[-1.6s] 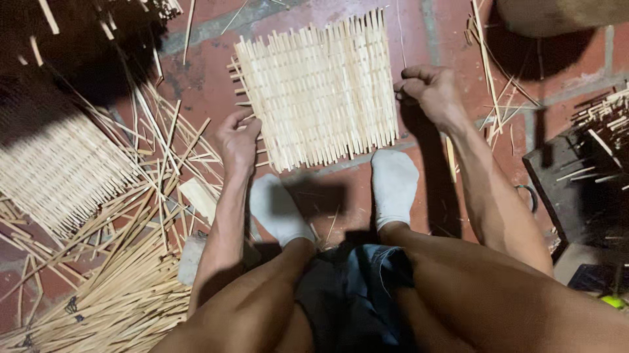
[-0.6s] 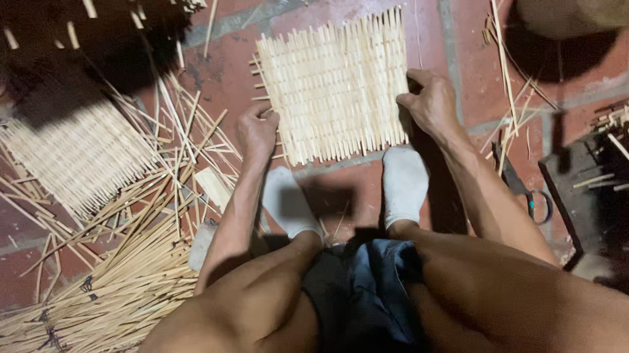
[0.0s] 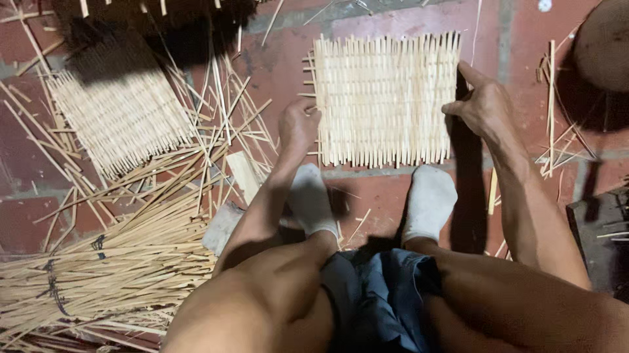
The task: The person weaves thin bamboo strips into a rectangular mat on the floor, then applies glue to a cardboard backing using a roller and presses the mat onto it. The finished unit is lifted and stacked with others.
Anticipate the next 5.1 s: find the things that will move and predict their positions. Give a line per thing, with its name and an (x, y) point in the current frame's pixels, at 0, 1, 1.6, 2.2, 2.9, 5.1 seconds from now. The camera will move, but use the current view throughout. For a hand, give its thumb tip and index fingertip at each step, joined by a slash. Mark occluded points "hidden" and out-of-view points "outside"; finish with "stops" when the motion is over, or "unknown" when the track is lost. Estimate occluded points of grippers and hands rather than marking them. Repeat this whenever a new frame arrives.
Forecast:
woven bamboo mat with protruding side strips: (385, 100) (425, 83) (460, 109) (459, 113) (468, 89) outside
left hand: (318, 111)/(315, 102) (323, 110)/(321, 95) (335, 128)/(335, 114) (355, 139)/(360, 123) (364, 101)/(363, 74) unknown
right hand: (444, 110)/(459, 66) (514, 106)/(519, 93) (542, 137)/(552, 128) (517, 125)/(522, 116) (543, 113)/(541, 104) outside

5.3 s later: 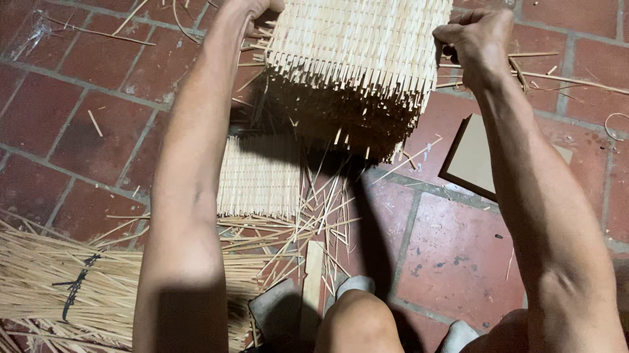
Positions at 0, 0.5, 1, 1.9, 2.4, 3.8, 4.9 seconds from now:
woven bamboo mat with protruding side strips: (359, 26) (354, 30) (373, 85) (373, 85) hidden hidden hidden
woven bamboo mat: (258, 176) (258, 176) (258, 176) (258, 176) (258, 176) (258, 169) (429, 265)
left hand: (280, 5)/outside (288, 9)/(282, 1) (240, 72)/(239, 89) (413, 204)/(402, 209) (439, 166)/(444, 158) (223, 171)/(215, 164) (388, 252)/(392, 238)
right hand: (440, 30)/(448, 29) (438, 41)/(441, 22) (535, 91)/(532, 82) (517, 277)/(517, 271) (541, 212)/(536, 203) (504, 325)/(512, 315) (476, 279)/(471, 268)

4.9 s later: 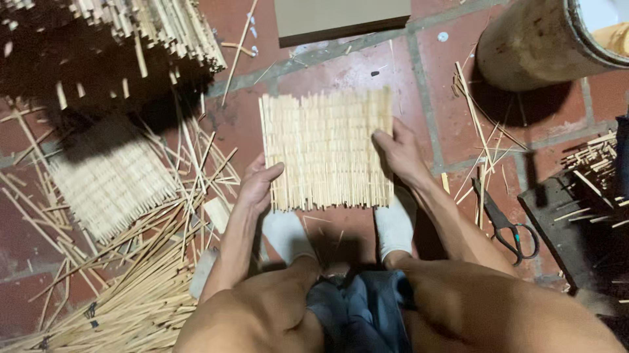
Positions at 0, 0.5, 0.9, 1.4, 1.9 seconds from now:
woven bamboo mat: (327, 150) (318, 135) (336, 122) (341, 121) (341, 121)
left hand: (284, 164)/(284, 146) (281, 159)/(283, 144) (289, 149)/(285, 135) (299, 142)/(291, 127) (386, 143)/(394, 113)
right hand: (376, 133)/(372, 123) (438, 68)/(434, 62) (404, 125)/(408, 111) (476, 150)/(472, 144) (444, 202)/(448, 200)

